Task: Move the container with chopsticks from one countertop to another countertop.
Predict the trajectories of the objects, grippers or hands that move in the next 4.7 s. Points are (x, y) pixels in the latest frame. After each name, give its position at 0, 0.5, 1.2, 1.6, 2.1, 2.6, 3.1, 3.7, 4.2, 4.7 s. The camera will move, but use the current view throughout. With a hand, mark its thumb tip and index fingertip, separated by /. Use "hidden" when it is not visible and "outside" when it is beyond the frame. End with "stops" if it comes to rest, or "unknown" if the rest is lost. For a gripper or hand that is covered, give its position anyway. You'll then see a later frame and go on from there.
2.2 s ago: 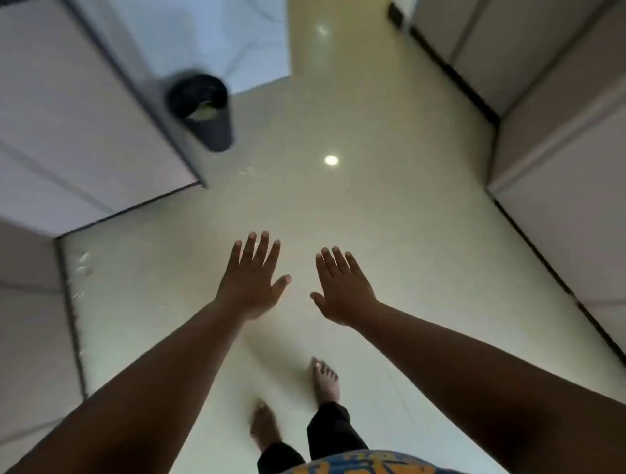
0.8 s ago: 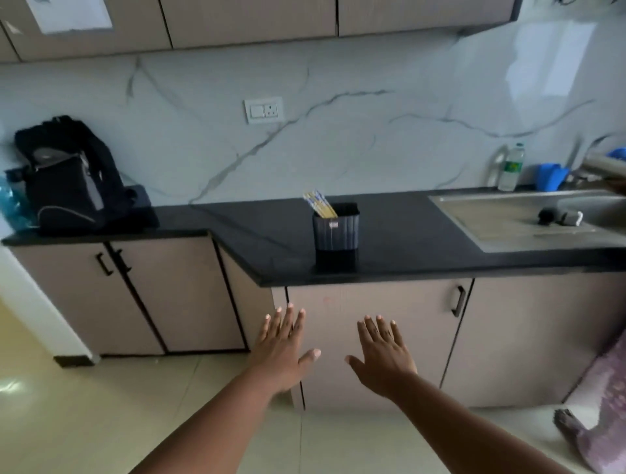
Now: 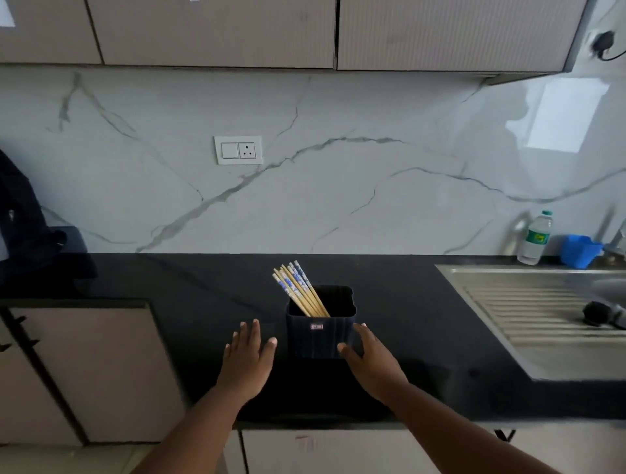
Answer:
dark ribbed plastic container: (322, 325) (322, 326) (281, 347) outside hidden hidden hidden hidden hidden hidden
bundle of wooden chopsticks with blue-white ends: (301, 291) (303, 293) (252, 321) outside hidden hidden hidden hidden hidden hidden
left hand: (271, 337)/(252, 319) (281, 297)/(292, 304) (239, 338)/(259, 336) outside unknown
right hand: (338, 345)/(349, 325) (351, 277)/(347, 294) (291, 294)/(288, 307) (222, 393)/(220, 416) unknown

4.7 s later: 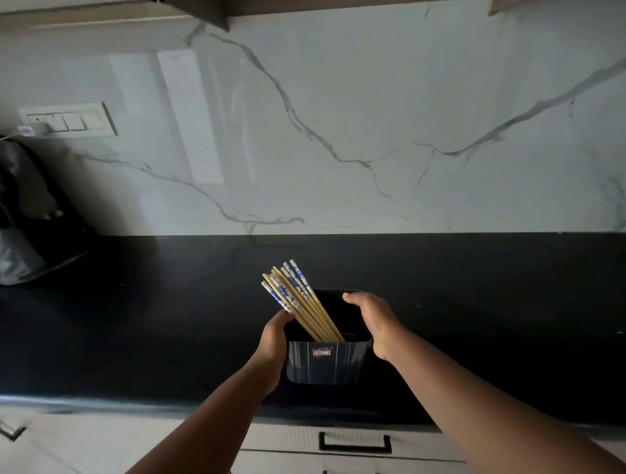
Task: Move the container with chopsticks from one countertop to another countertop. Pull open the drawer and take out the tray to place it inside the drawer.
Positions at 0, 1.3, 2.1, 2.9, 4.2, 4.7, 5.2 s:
dark ribbed plastic container: (328, 342) (331, 294) stops
bundle of wooden chopsticks with blue-white ends: (302, 303) (311, 259) stops
kitchen drawer with black handle: (352, 442) (352, 442) (352, 442) (352, 442) outside outside outside
left hand: (288, 315)/(313, 323) (303, 268)/(314, 261) (309, 342)/(293, 319) (286, 386)/(277, 344) (284, 387)/(276, 346) outside/(304, 442) outside
right hand: (343, 296)/(346, 297) (356, 252)/(355, 259) (374, 369)/(370, 328) (340, 462)/(341, 433) outside outside outside

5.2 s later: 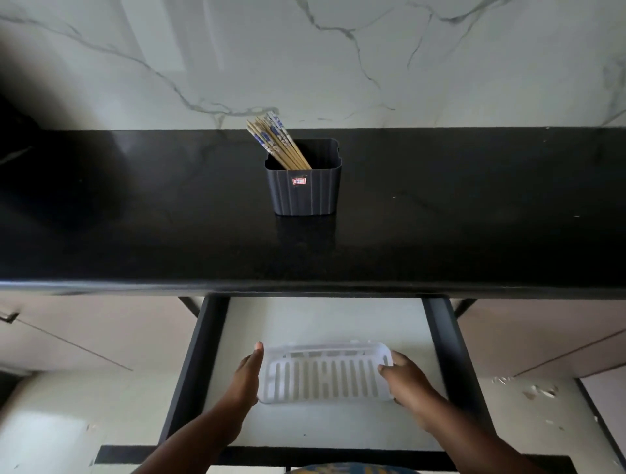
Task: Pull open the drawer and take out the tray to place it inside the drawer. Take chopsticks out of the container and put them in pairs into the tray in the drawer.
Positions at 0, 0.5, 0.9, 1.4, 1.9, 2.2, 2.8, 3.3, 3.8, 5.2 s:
dark ribbed plastic container: (304, 180) (304, 180) (304, 180) (304, 180) (304, 180) (304, 181) (310, 215) (311, 221) stops
bundle of wooden chopsticks with blue-white ends: (280, 143) (280, 143) (280, 143) (280, 143) (280, 143) (280, 143) (279, 175) (276, 170) stops
white slotted plastic tray: (326, 374) (317, 327) stops
left hand: (263, 343)/(268, 353) (265, 430)/(252, 368) (269, 386)/(249, 334) (266, 381)/(242, 336) (259, 327)/(228, 280) (255, 288)/(232, 258) (249, 251)/(234, 220) (248, 252)/(233, 220) (247, 252)/(235, 220) (331, 120)/(336, 125)
right hand: (382, 362)/(388, 346) (369, 403)/(381, 359) (363, 375)/(374, 339) (362, 363)/(371, 325) (321, 189)/(323, 162) (307, 185)/(302, 168) (308, 210)/(308, 207) (265, 177)/(275, 179) (268, 159)/(276, 164) (309, 39)/(301, 39)

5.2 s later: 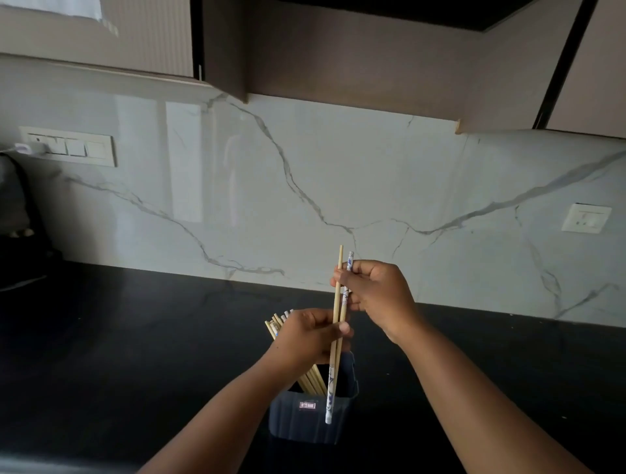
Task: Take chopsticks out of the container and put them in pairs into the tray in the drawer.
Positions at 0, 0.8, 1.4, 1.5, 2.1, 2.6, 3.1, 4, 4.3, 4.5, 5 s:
pair of wooden chopsticks with blue-white ends: (338, 332) (294, 338) (292, 345) (290, 348) (303, 361) (300, 400) outside outside stops
left hand: (346, 325)/(350, 328) (311, 316)/(324, 318) (310, 318)/(317, 319) (309, 322)/(317, 322) (324, 348)/(328, 353) (275, 361)/(272, 371) (242, 416)/(230, 379) stops
right hand: (336, 270)/(331, 272) (315, 390)/(297, 389) (323, 390)/(293, 381) (329, 353)/(306, 335) (312, 310)/(312, 307) (307, 383)/(305, 374) outside outside (285, 396)/(285, 390) (288, 358)/(285, 354) (289, 350)/(294, 346)

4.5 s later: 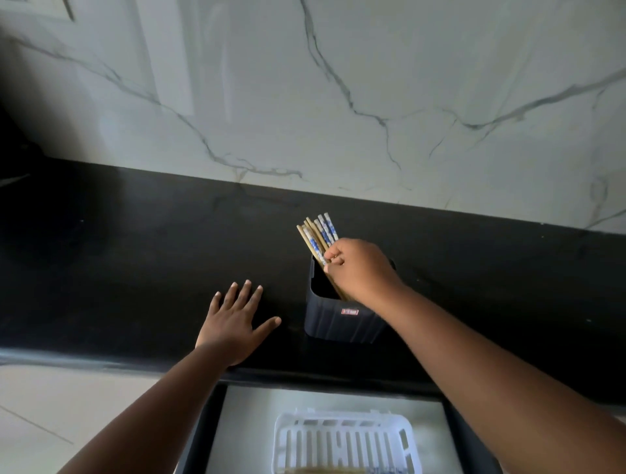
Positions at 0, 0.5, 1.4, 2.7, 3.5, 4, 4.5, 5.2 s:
pair of wooden chopsticks with blue-white ends: hidden hidden (382, 198) (371, 235) (372, 298) (335, 444) (326, 461) (347, 453)
left hand: (277, 317)/(259, 282) (276, 316)/(257, 281) (366, 207)/(353, 178) (385, 228)/(386, 232) (323, 273)/(326, 274) (272, 317)/(252, 282) stops
right hand: (328, 265)/(324, 261) (325, 257)/(330, 253) (388, 166)/(384, 165) (379, 267)/(355, 260) (363, 299)/(359, 295) (348, 445)/(349, 454) (346, 455)/(338, 464) (334, 407)/(327, 389)

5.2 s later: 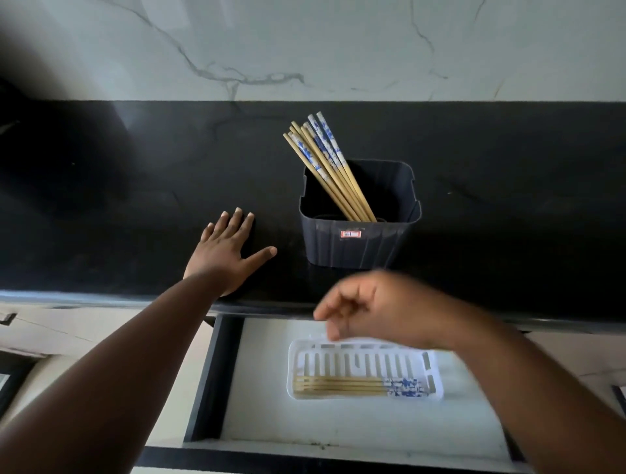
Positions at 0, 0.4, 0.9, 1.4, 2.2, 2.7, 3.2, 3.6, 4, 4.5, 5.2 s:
pair of wooden chopsticks with blue-white ends: hidden hidden hidden (357, 159) outside outside (465, 96) (419, 97) (370, 126) (331, 183) (351, 368)
left hand: (272, 249)/(250, 211) (272, 248)/(251, 209) (271, 247)/(250, 207) (271, 247)/(247, 207) (534, 11)/(539, 14) outside (490, 87)/(537, 80) (418, 90)/(457, 91) (390, 134)/(398, 147) (302, 212)/(310, 220) (275, 268)/(269, 225)
right hand: (326, 342)/(318, 324) (317, 179)/(328, 171) (317, 177)/(327, 172) (339, 154)/(348, 159) unknown

